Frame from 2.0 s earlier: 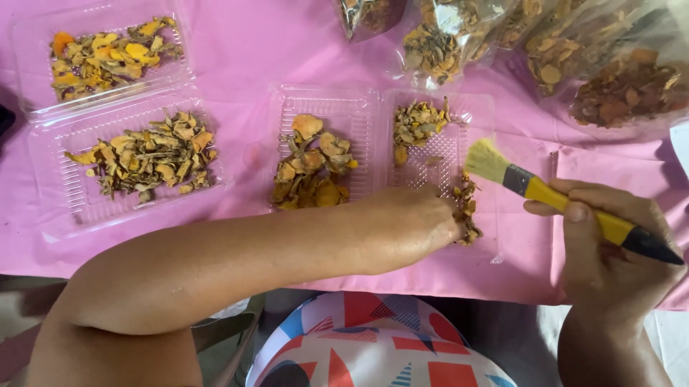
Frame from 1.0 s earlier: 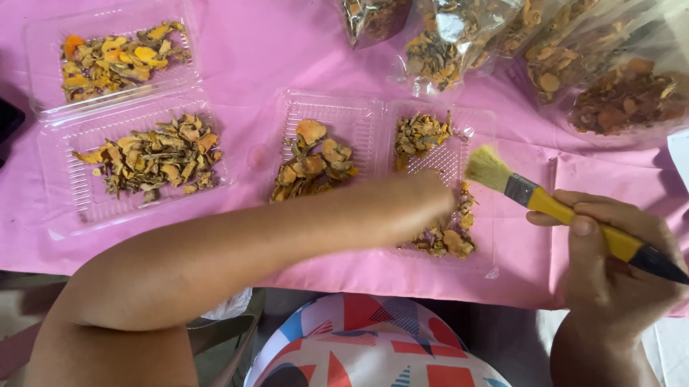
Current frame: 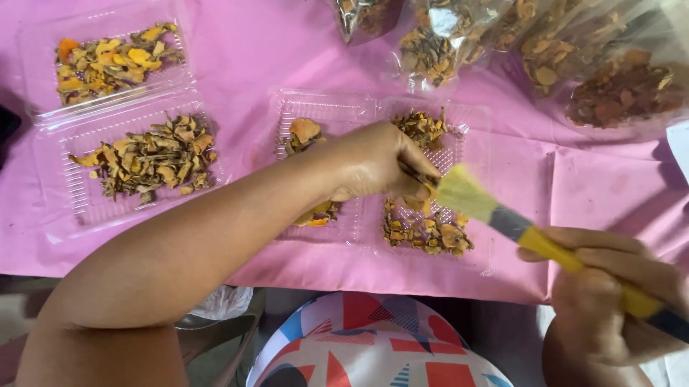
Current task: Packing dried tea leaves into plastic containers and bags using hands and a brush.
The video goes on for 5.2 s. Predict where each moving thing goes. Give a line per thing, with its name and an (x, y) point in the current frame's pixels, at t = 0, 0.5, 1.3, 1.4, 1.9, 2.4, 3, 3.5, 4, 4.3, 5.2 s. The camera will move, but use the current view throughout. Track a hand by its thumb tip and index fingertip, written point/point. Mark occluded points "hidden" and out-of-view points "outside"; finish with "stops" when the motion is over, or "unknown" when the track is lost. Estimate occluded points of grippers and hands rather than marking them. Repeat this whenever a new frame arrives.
yellow-handled brush: (554, 250) (543, 240) (562, 203) (561, 202) (544, 193) (543, 196) (543, 197) (541, 198) (544, 202) (596, 241) (585, 226)
pinch of dried leaves: (423, 180) (428, 149) hidden hidden hidden hidden hidden hidden hidden hidden hidden
pinch of dried leaves: hidden hidden hidden hidden hidden hidden hidden hidden hidden (440, 204) (449, 115)
left hand: (428, 202)/(442, 181) (430, 170)/(445, 155) (442, 184)/(439, 189) (430, 200)/(441, 196) (442, 214)/(462, 195) (431, 237)/(424, 248) (422, 240)/(411, 253) (422, 241)/(432, 249) (415, 238)/(419, 236) (441, 213)/(453, 206) (458, 120)/(460, 125)
right hand: (591, 264)/(572, 259) (572, 247)/(570, 245) (589, 204)/(582, 200) (583, 200)/(576, 198) (560, 195)/(558, 186) (558, 199)/(556, 191) (559, 200)/(556, 191) (557, 201)/(555, 196) (562, 205)/(561, 199) (662, 268)/(621, 262) (624, 242)/(615, 232)

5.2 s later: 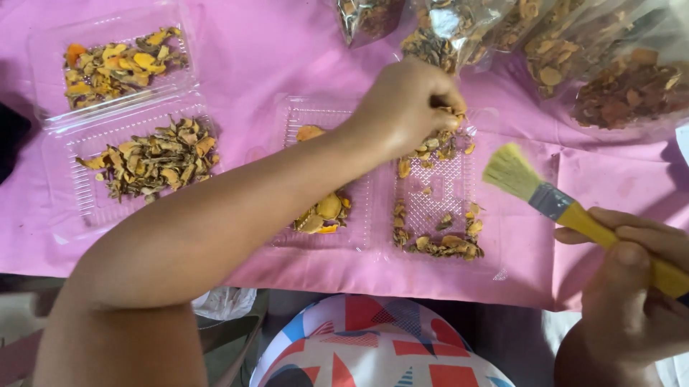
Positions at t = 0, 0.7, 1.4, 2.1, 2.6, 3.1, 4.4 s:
yellow-handled brush: (590, 226) (579, 203) (560, 199) (557, 196) (552, 196) (555, 201) (556, 256)
left hand: (459, 119)/(462, 123) (423, 178)/(437, 176) (460, 222)/(465, 221) (448, 246)/(451, 260) (419, 260)/(417, 266) (407, 249)/(409, 254) (446, 182)/(459, 169)
right hand: (630, 241)/(621, 232) (613, 211)/(608, 205) (580, 198)/(578, 195) (577, 197)/(570, 192) (570, 199)/(566, 191) (579, 204)/(573, 195) (594, 271)/(588, 256)

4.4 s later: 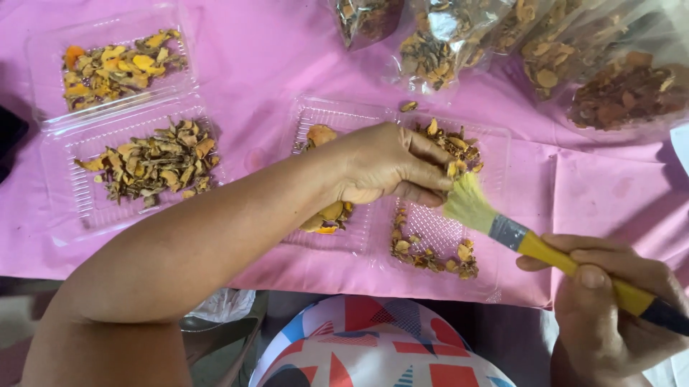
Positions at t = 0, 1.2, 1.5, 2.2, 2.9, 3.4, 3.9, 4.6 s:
yellow-handled brush: (554, 256) (552, 219) (552, 216) (547, 209) (542, 207) (556, 217) (550, 271) (548, 257)
pinch of dried leaves: hidden hidden hidden hidden hidden hidden (446, 185) (452, 131)
left hand: (446, 183)/(458, 170) (421, 242)/(418, 249) (448, 268)/(459, 276) (430, 263)/(422, 264) (424, 262)/(424, 248) (411, 243)/(408, 246) (444, 202)/(451, 196) (440, 140)/(447, 138)
right hand: (592, 270)/(586, 255) (569, 214)/(561, 209) (570, 212)/(562, 206) (562, 208)/(557, 204) (558, 208)/(556, 202) (581, 222)/(574, 213) (574, 284)/(568, 263) (566, 260)/(564, 254)

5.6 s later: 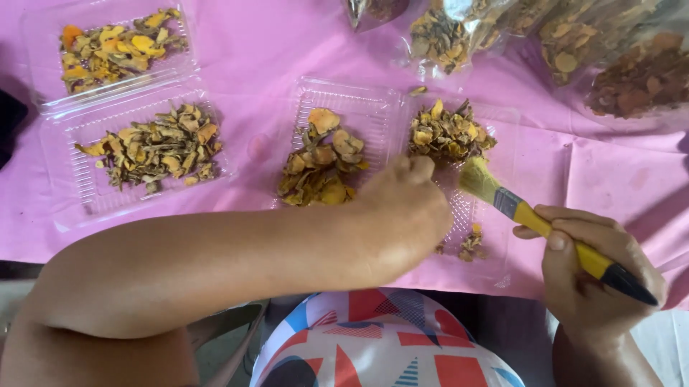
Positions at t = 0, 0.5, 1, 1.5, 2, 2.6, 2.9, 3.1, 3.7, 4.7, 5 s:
yellow-handled brush: (545, 227) (533, 211) (530, 210) (529, 208) (531, 206) (528, 207) (531, 206) (529, 207) (564, 237) (546, 216) (544, 216)
clear clamshell container with dried slices: (393, 177) (382, 183) (383, 198) (383, 197) (385, 188) (385, 176) stops
left hand: (389, 232)/(405, 233) (404, 234)/(413, 248) (451, 257)/(455, 244) (454, 257)/(450, 263) (430, 256)/(428, 264) (433, 233)/(436, 245) (448, 229)/(457, 236) (449, 232)/(463, 237) (453, 188)/(466, 174) (412, 241)/(404, 243) (419, 240)/(414, 252)
right hand: (560, 230)/(558, 226) (547, 216)/(544, 211) (543, 214)/(541, 210) (543, 213)/(539, 208) (545, 213)/(542, 209) (542, 210)/(539, 206) (542, 210)/(541, 208) (542, 210)/(535, 209) (593, 259)/(601, 243) (559, 219)/(556, 215) (557, 218)/(553, 215)

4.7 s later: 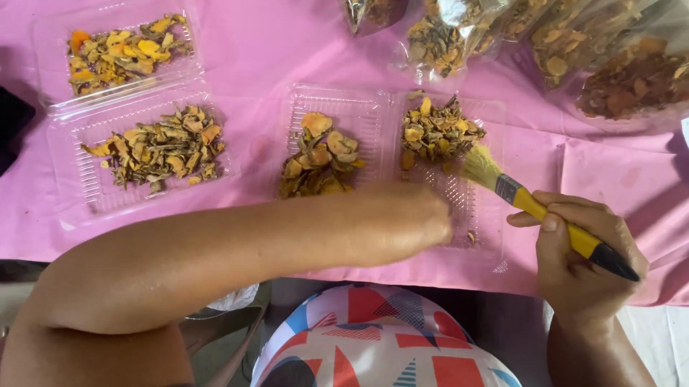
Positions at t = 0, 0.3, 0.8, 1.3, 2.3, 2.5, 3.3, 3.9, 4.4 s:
yellow-handled brush: (540, 212) (539, 212) (532, 205) (524, 203) (517, 201) (519, 200) (588, 188) (524, 167) (488, 164)
left hand: (411, 239)/(404, 240) (418, 237)/(414, 250) (459, 233)/(460, 241) (457, 235)/(458, 240) (418, 231)/(436, 231) (424, 228)/(437, 237) (466, 122)/(467, 122) (364, 226)/(371, 235) (354, 275)/(382, 262)
right hand: (553, 214)/(550, 211) (552, 214)/(548, 211) (546, 213)/(543, 207) (532, 211)/(535, 206) (521, 212)/(524, 207) (523, 212)/(526, 207) (615, 191)/(590, 176) (524, 149)/(516, 151) (490, 154)/(480, 175)

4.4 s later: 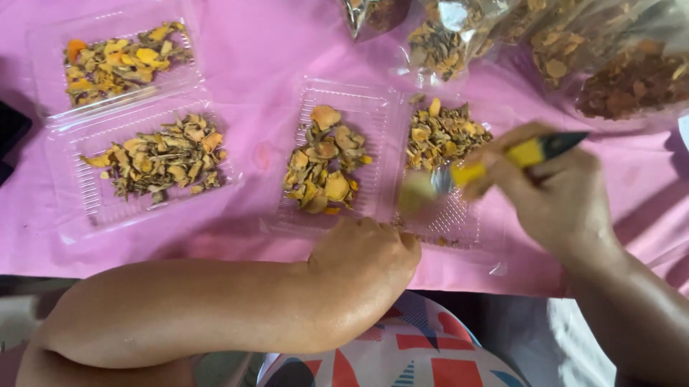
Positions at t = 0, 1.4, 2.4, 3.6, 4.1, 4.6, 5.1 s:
yellow-handled brush: (490, 167) (577, 142) (587, 140) (488, 181) stops
clear clamshell container with dried slices: (392, 172) (416, 211) (483, 232) (476, 235) stops
small zip bag of dried leaves: hidden hidden (414, 47) (414, 47) (414, 47) (408, 9) outside
left hand: (357, 281)/(385, 267) (378, 146)/(406, 131) (406, 223)/(426, 226) (437, 282)/(447, 279) (436, 284)/(438, 285) (443, 286)/(442, 282) (453, 305)/(447, 283)
right hand: (491, 157)/(482, 177) (584, 127)/(585, 128) (584, 126)/(583, 129) (477, 152)/(474, 142) (423, 150)/(428, 75) outside (380, 55)/(352, 22)

